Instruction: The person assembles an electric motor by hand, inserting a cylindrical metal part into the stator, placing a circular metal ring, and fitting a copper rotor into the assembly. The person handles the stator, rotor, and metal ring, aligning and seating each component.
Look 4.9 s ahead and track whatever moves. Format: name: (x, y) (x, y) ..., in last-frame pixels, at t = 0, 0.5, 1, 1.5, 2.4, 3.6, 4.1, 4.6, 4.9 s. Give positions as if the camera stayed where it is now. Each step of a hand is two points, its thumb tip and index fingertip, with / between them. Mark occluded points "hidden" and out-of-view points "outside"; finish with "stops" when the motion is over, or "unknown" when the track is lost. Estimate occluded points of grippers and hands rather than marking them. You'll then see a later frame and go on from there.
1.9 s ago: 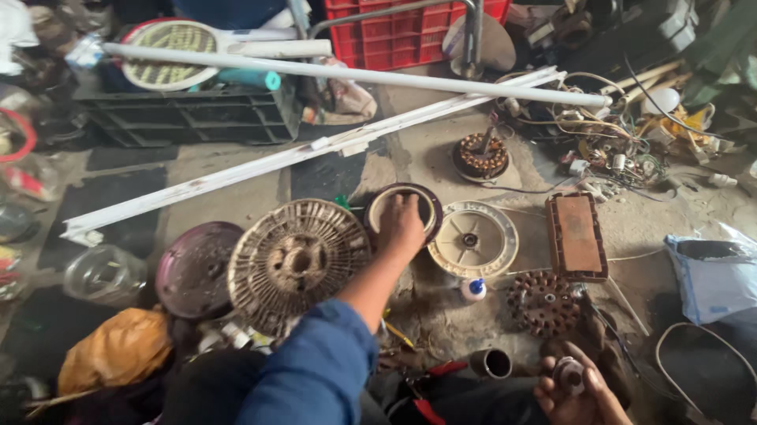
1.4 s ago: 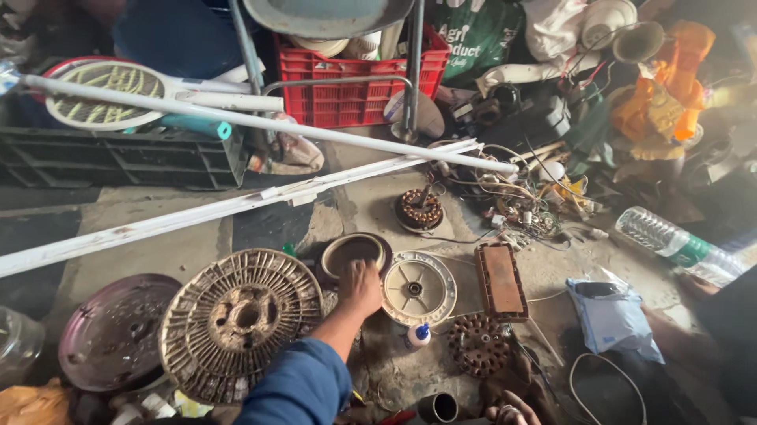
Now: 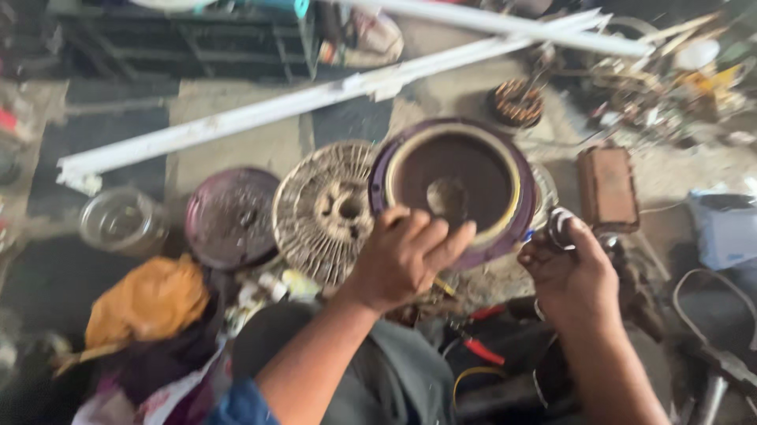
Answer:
maroon fan motor cover: (452, 191) (417, 187) (413, 181) (421, 182) stops
small round metal hub piece: (561, 229) (559, 216) (448, 206) (433, 195) (435, 197) (439, 194) (432, 192) (456, 182) (463, 183)
left hand: (445, 248)/(470, 224) (364, 180)/(383, 182) (350, 178)/(370, 161) (356, 179)/(383, 167) (351, 178)/(377, 160) (355, 178)/(382, 164) (354, 178)/(380, 161) (342, 175)/(366, 156) (348, 175)/(371, 159)
right hand: (576, 222)/(558, 218) (589, 225)/(564, 205) (431, 226)/(453, 176) (421, 210)/(441, 170) (445, 226)/(430, 176) (426, 212)/(453, 181) (423, 215)/(445, 170) (457, 198)/(462, 178) (479, 190)/(481, 181)

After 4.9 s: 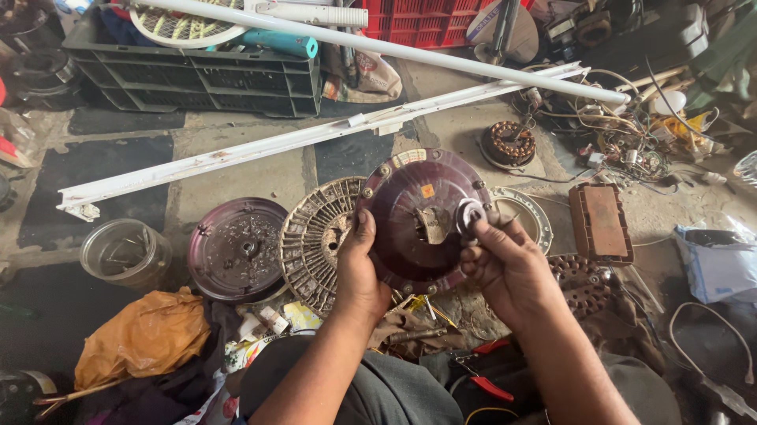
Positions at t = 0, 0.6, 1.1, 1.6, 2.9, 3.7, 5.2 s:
maroon fan motor cover: (427, 221) (427, 220) (426, 220) (361, 194) (325, 187) (389, 248) (377, 252)
small round metal hub piece: (471, 218) (441, 231) (440, 234) (593, 270) (755, 322) (459, 247) (385, 249)
left hand: (362, 209)/(380, 194) (363, 210)/(380, 190) (359, 211)/(382, 195) (300, 195)/(324, 186) (294, 173)/(303, 175) (352, 197)/(366, 203) (347, 230)/(343, 217)
right hand: (486, 226)/(487, 216) (451, 247)/(459, 212) (439, 263)/(452, 218) (612, 283)/(606, 262) outside/(754, 305) (458, 269)/(467, 238) (392, 269)/(401, 217)

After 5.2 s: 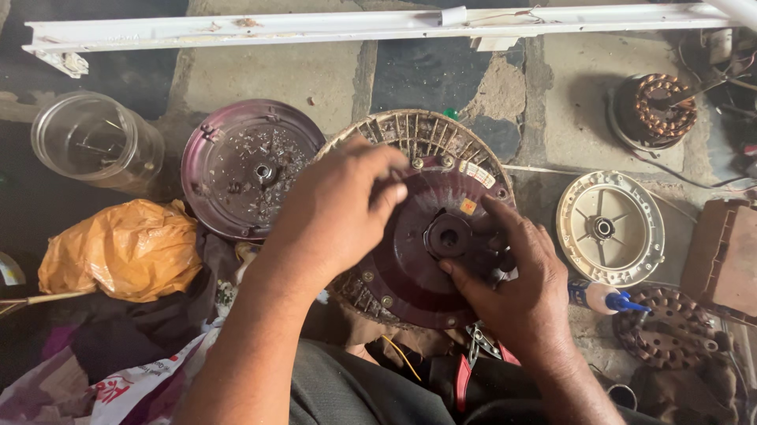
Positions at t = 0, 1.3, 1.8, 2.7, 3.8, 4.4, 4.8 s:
left hand: (403, 199)/(402, 176) (428, 229)/(413, 231) (426, 229)/(407, 224) (420, 228)/(400, 215) (417, 227)/(400, 218) (416, 210)/(397, 203) (415, 207)/(393, 201)
right hand: (449, 267)/(487, 199) (463, 255)/(479, 209) (453, 263)/(463, 217) (452, 261)/(467, 224) (451, 261)/(464, 226) (463, 271)/(462, 201) (459, 266)/(460, 207)

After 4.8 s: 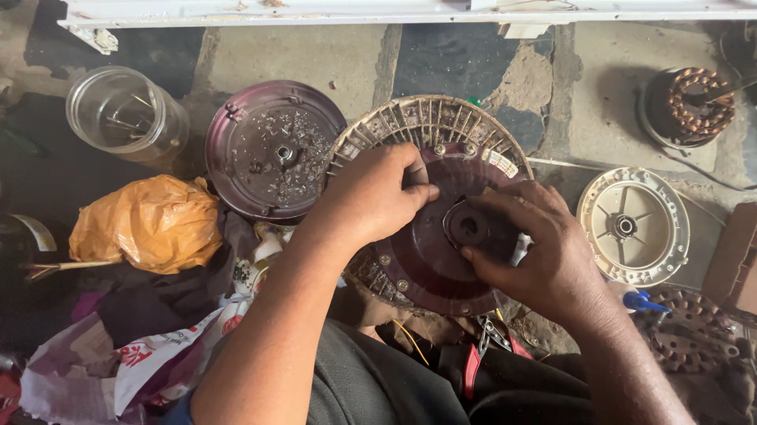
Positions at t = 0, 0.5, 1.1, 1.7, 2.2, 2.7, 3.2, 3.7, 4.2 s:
small round metal hub piece: (467, 226) (469, 222) (484, 203) (463, 224) (461, 226) (461, 224) (460, 227) (461, 228) (456, 222)
left hand: (434, 194)/(412, 187) (438, 192)/(419, 187) (471, 188)/(475, 176) (453, 247)/(458, 203) (451, 246)/(471, 204) (458, 250)/(462, 191) (460, 255)/(457, 204) (462, 256)/(471, 205) (470, 254)/(440, 206)
right hand: (475, 255)/(480, 196) (481, 249)/(483, 195) (493, 244)/(508, 184) (477, 254)/(488, 206) (556, 210)/(564, 173) (529, 218)/(531, 187) (527, 220)/(530, 187) (741, 236)/(752, 215) (592, 265)/(605, 242)

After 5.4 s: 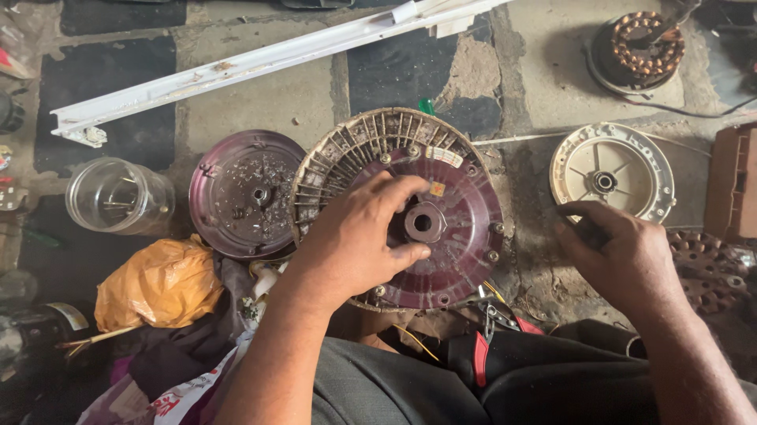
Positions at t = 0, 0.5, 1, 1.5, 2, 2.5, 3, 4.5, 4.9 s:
left hand: (432, 252)/(425, 190) (433, 254)/(420, 198) (428, 251)/(425, 192) (434, 256)/(417, 195) (425, 250)/(426, 207) (421, 246)/(423, 208) (424, 246)/(425, 209) (373, 185)/(354, 172) (374, 186)/(357, 174)
right hand: (561, 232)/(568, 209) (558, 232)/(566, 210) (558, 237)/(560, 213) (553, 238)/(560, 213) (554, 237)/(558, 213) (551, 238)/(556, 213) (551, 241)/(551, 215) (418, 242)/(436, 203) (426, 241)/(439, 202)

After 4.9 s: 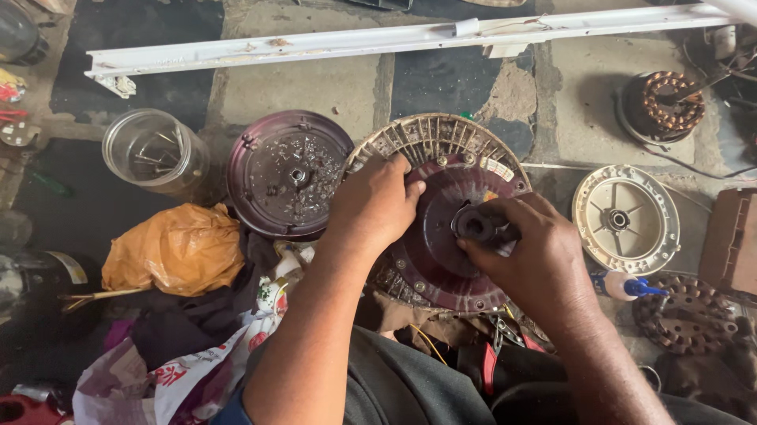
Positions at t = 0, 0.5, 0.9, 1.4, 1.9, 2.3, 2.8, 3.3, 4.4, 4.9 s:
small round metal hub piece: (473, 226) (476, 227) (474, 225) (473, 225) (474, 226) (480, 225) (474, 226) (474, 227) (472, 226) (522, 191)
left hand: (420, 186)/(401, 172) (421, 184)/(401, 173) (420, 186)/(400, 173) (421, 185)/(401, 173) (420, 185)/(401, 171) (423, 186)/(402, 173) (421, 185)/(402, 174) (421, 186)/(401, 175) (477, 239)/(462, 204) (498, 196)/(507, 184)
right hand: (468, 246)/(486, 211) (479, 252)/(488, 207) (472, 247)/(494, 215) (462, 246)/(494, 226) (475, 251)/(489, 209) (485, 248)/(483, 200) (477, 252)/(481, 194) (471, 251)/(486, 181) (582, 260)/(591, 236) (570, 261)/(576, 226)

